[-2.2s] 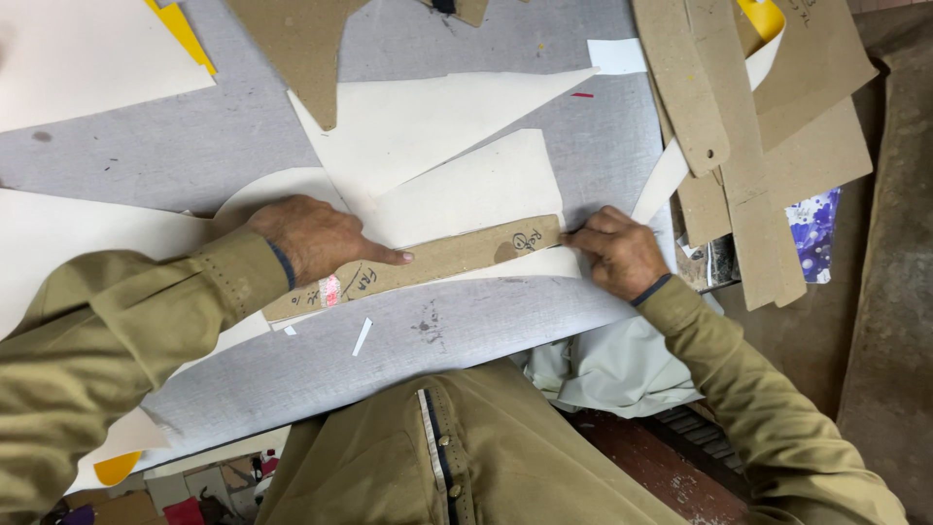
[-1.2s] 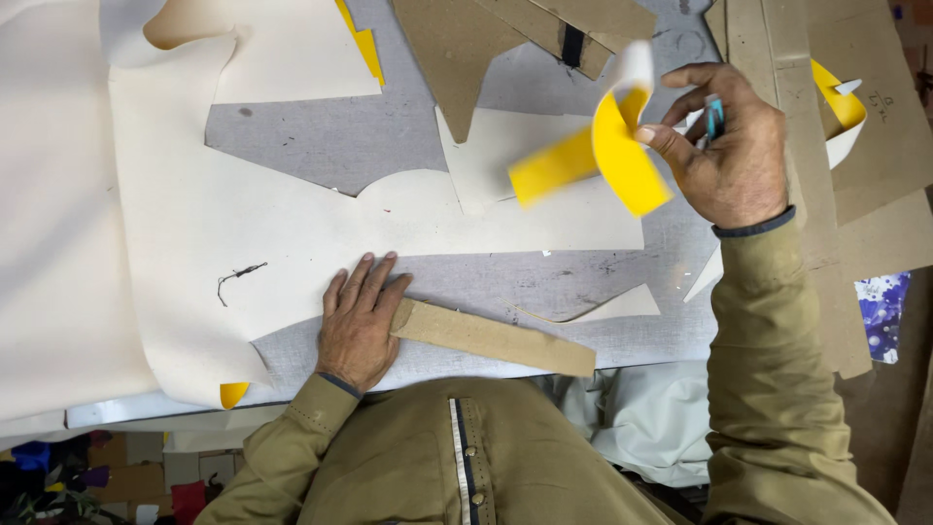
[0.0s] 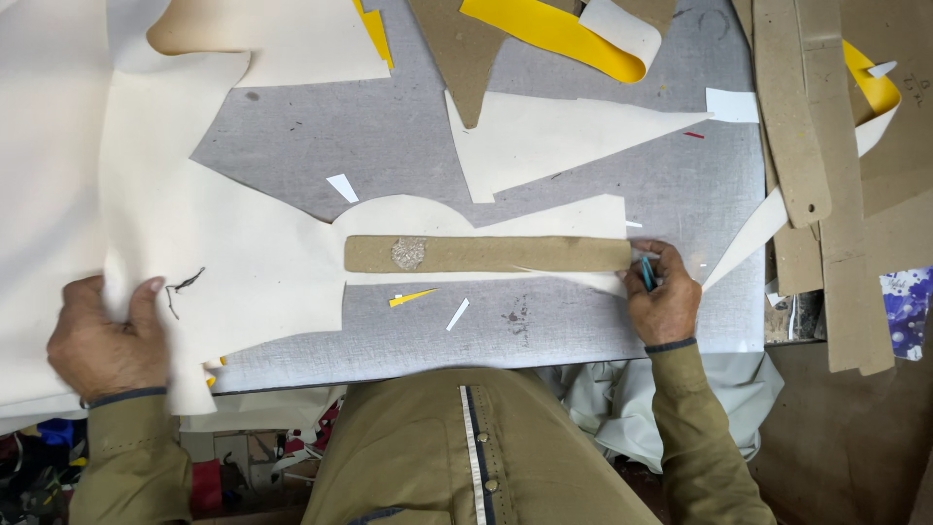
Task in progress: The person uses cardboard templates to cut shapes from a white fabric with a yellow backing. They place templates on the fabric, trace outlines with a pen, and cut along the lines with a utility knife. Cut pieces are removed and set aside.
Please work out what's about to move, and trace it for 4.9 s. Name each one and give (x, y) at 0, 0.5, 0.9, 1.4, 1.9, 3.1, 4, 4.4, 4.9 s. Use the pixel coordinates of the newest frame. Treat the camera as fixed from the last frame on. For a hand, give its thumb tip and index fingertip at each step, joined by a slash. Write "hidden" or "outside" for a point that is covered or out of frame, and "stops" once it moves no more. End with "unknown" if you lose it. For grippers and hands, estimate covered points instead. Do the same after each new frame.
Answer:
long narrow cardboard template: (488, 254) (485, 249) (477, 258) (473, 259) (496, 267) (461, 270) (483, 267) (458, 265) (471, 269)
teal utility knife: (647, 273) (631, 275) (670, 305) (619, 279) (632, 287) (378, 109) (549, 254) (653, 240) (628, 260)
left hand: (159, 284)/(100, 285) (381, 282)/(367, 244) (368, 288)/(377, 253) (371, 287)/(370, 264) (377, 294)/(383, 273) (441, 345)/(418, 287) (490, 342)/(466, 273) (483, 323)/(479, 267) (442, 275)/(463, 240)
right hand: (627, 266)/(643, 239) (603, 270)/(622, 239) (657, 316)/(662, 298) (593, 278)/(606, 249) (608, 286)/(615, 266) (359, 166)/(325, 171) (521, 258)/(508, 249) (646, 247)/(633, 241) (574, 275)/(614, 257)

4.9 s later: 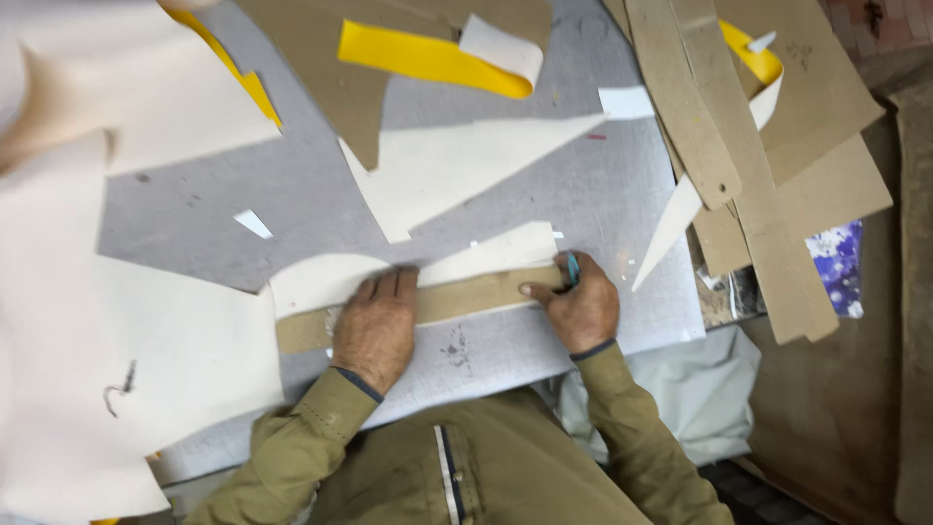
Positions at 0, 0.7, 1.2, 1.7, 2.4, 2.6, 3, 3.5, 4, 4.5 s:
long narrow cardboard template: (426, 303) (566, 185) (527, 66) outside (448, 17) stops
teal utility knife: (573, 270) (775, 220) (718, 49) (609, 13) (733, 401) (640, 314) (576, 147) (527, 235) (426, 259) (537, 268)
white and yellow fabric strip: (466, 315) (564, 166) outside outside (482, 56) stops
wide tapered white fabric piece: (445, 168) (445, 168) (445, 168) (445, 168) (445, 168) (466, 166) (446, 201) (414, 282) (436, 281) (473, 273)
curved white and yellow fabric offcut: (423, 265) (447, 224) (325, 176) (302, 152) (637, 412) (619, 369) stops
left hand: (394, 314)/(410, 277) (377, 166)/(400, 150) (297, 139)/(271, 100) (232, 231)/(194, 167) (401, 274)/(379, 228) (423, 235)/(411, 209) (390, 264)/(394, 253) (350, 329)/(303, 254) (378, 348)/(311, 224) (441, 314)/(447, 259)
right hand: (524, 293)/(559, 269) (726, 173)/(716, 182) outside outside (711, 421)/(699, 395) (618, 331)/(605, 306) (554, 164)/(571, 145) (525, 249)/(511, 228) (419, 265)/(389, 255) (533, 276)/(537, 248)

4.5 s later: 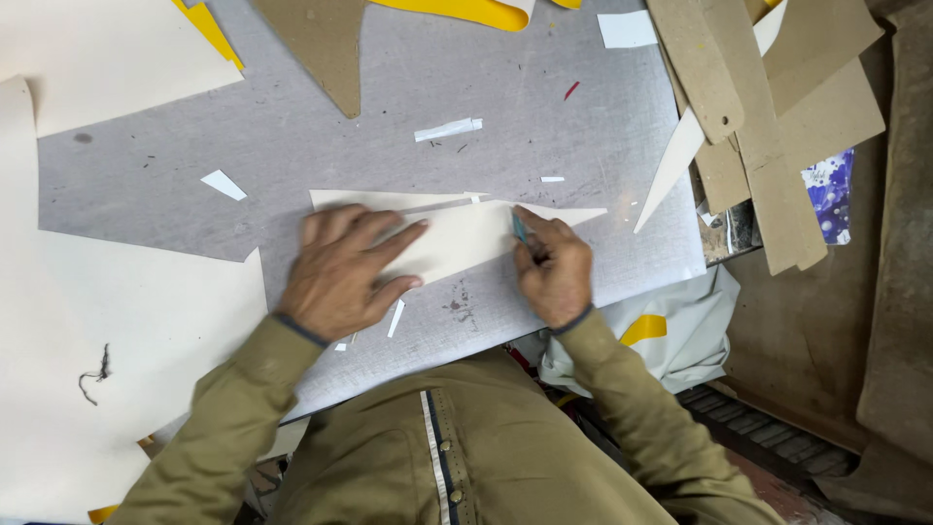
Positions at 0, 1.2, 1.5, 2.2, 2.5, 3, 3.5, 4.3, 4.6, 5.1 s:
teal utility knife: (520, 229) (472, 234) (396, 252) (531, 236) (478, 256) (532, 248) (477, 237) (525, 260) (569, 352) (600, 197)
wide tapered white fabric piece: (452, 241) (382, 286) (429, 270) (423, 273) (385, 283) (411, 277) (448, 281) outside stops
long pointed white and yellow fabric scrap: (672, 165) (672, 165) (672, 165) (672, 165) (672, 165) (672, 165) (672, 165) (672, 165) (672, 165) (674, 141)
slender triangular white fabric offcut: (372, 198) (372, 198) (372, 198) (372, 198) (372, 198) (372, 198) (397, 201) (479, 222) (541, 311) hidden
thin white fabric sliver: hidden hidden hidden (366, 249) (366, 249) (366, 249) (358, 240) (425, 242) hidden hidden
left hand: (421, 287)/(423, 227) (355, 360)/(337, 386) (368, 326)/(360, 306) (393, 311)/(387, 286) (446, 282)/(456, 248) (442, 285)/(427, 233) (435, 309)/(428, 288) (448, 89)/(389, 3) (510, 346)/(525, 275) (470, 114)/(475, 105)
right hand: (517, 238)/(520, 208) (442, 248)/(422, 247) (350, 285)/(322, 269) (537, 246)/(528, 227) (474, 262)/(474, 229) (512, 275)/(522, 241) (462, 231)/(470, 216) (534, 241)/(542, 236) (569, 354)/(575, 340) (611, 203)/(615, 180)

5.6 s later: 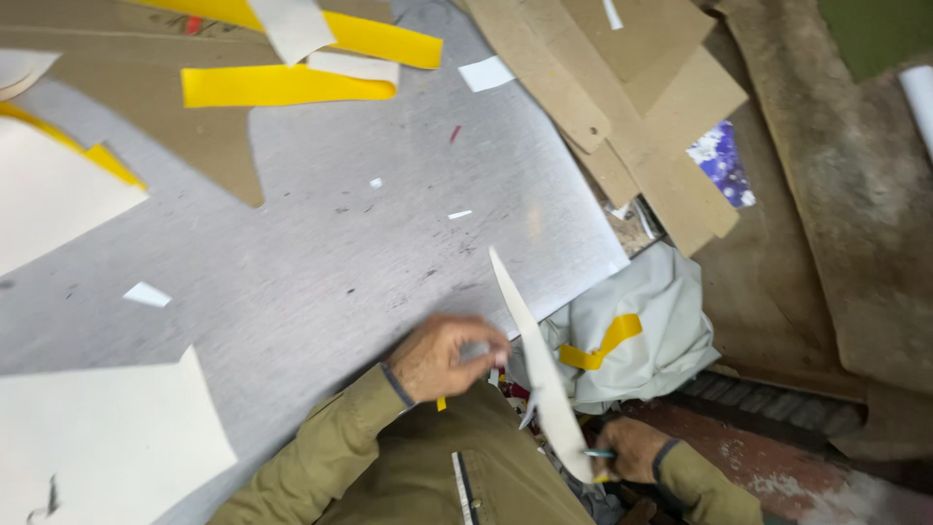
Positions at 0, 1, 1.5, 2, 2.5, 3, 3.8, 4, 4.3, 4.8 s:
long narrow cardboard template: (241, 36) (241, 36) (241, 36) (241, 36) (241, 36) (241, 36) (241, 36) (241, 36) (279, 57) (348, 108)
teal utility knife: (601, 454) (495, 176) (495, 176) (495, 176) (495, 176) (495, 176) (452, 235) (447, 220) stops
white and yellow fabric strip: (328, 29) (328, 29) (328, 29) (328, 29) (328, 29) (328, 29) (328, 29) (308, 33) (299, 32) (362, 132)
irregular white fabric piece with black mark: (58, 474) (195, 436) (381, 266) (419, 262) (348, 226) (251, 216) (337, 300) stops
left hand: (504, 363)/(508, 358) outside/(245, 500) (140, 262)/(33, 198) (253, 196)/(238, 168) (1, 240)/(21, 225) outside (170, 442)/(43, 449) (139, 461)/(31, 461) (303, 417)/(254, 386) (311, 414)/(259, 385)
right hand: (608, 470)/(598, 470) (201, 420)/(201, 394) (477, 206)/(527, 174) (436, 434)/(427, 434) (647, 233)/(631, 202) (539, 183)/(490, 187) (472, 220)/(461, 204) (420, 66)/(414, 11) (413, 75)/(405, 38) (451, 133)/(414, 102)

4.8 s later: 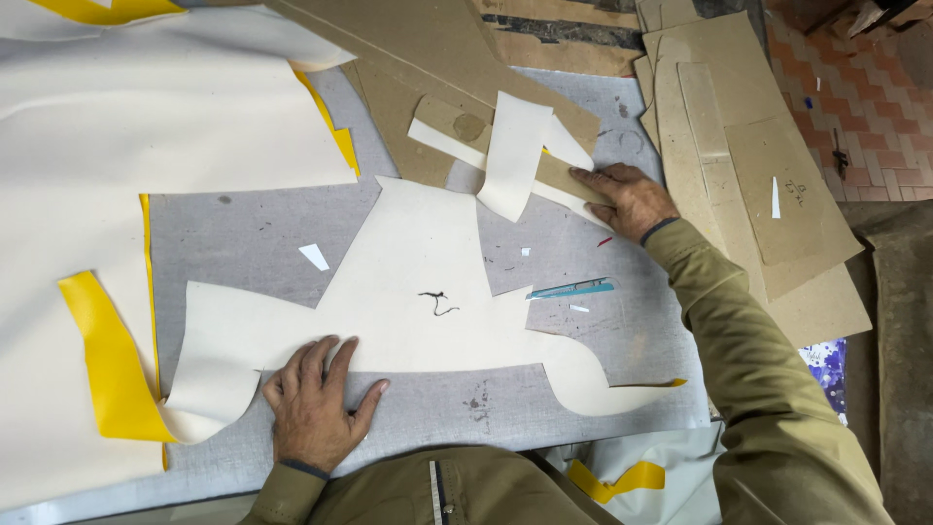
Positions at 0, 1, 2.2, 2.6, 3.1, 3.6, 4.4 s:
long narrow cardboard template: (536, 162) (411, 332) (422, 339) (418, 339) (417, 352) (402, 354) (366, 363)
teal utility knife: (571, 289) (571, 289) (571, 289) (571, 289) (571, 289) (571, 289) (541, 252)
white and yellow fabric strip: (525, 181) (539, 162) stops
left hand: (381, 394)/(349, 348) (314, 380)/(266, 319) (295, 375)/(269, 310) (227, 404)/(174, 385) (281, 390)/(277, 361) (276, 395)/(274, 363) (363, 460)/(301, 372)
right hand: (590, 211)/(574, 175) (497, 325)/(496, 309) (529, 353)/(529, 335) (518, 357)/(527, 334) (524, 355)/(532, 334) (526, 355)/(558, 325) (538, 228)/(527, 212)

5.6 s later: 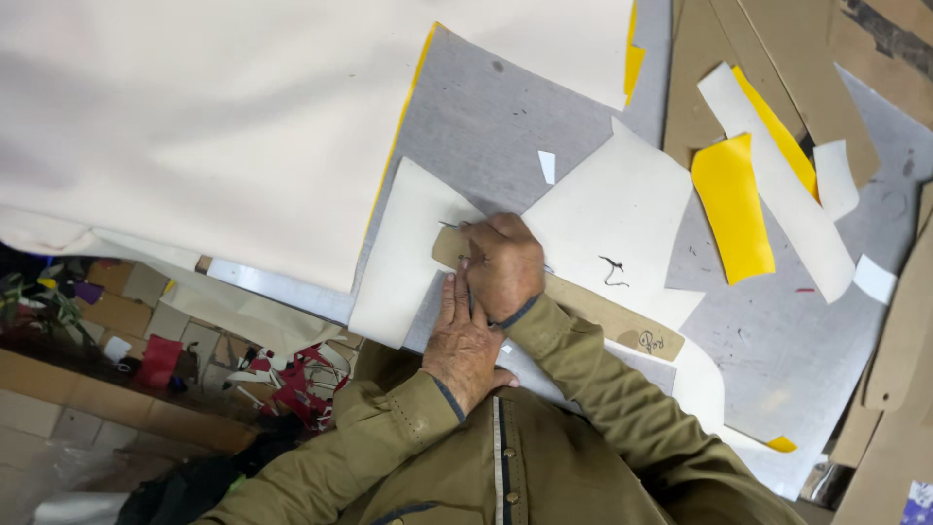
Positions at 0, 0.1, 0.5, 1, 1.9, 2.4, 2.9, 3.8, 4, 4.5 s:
long narrow cardboard template: (564, 296) (561, 300) (560, 304) (560, 298) (592, 312) (590, 310) (574, 309) (533, 365) stops
teal utility knife: (496, 245) (497, 247) (643, 332) (769, 406) (636, 378) (505, 288) (665, 382) (633, 363) (844, 388) (862, 218)
white and yellow fabric strip: hidden hidden hidden hidden hidden hidden hidden (577, 334) (774, 372) (811, 193)
left hand: (510, 388)/(483, 330) (519, 392)/(487, 339) (530, 401)/(551, 304) (583, 376)/(583, 324) (544, 280)/(561, 289) (495, 267)/(542, 282) (556, 281)/(500, 258) (478, 307)/(489, 223) (477, 305)/(488, 225) (482, 306)/(486, 238)
right hand: (476, 251)/(467, 236) (479, 243)/(466, 224) (616, 313)/(604, 298) (770, 419)/(778, 407) (638, 402)/(633, 378) (488, 293)/(472, 267) (646, 377)/(632, 359) (612, 388)/(625, 381) (778, 377)/(760, 355) (814, 230)/(848, 196)

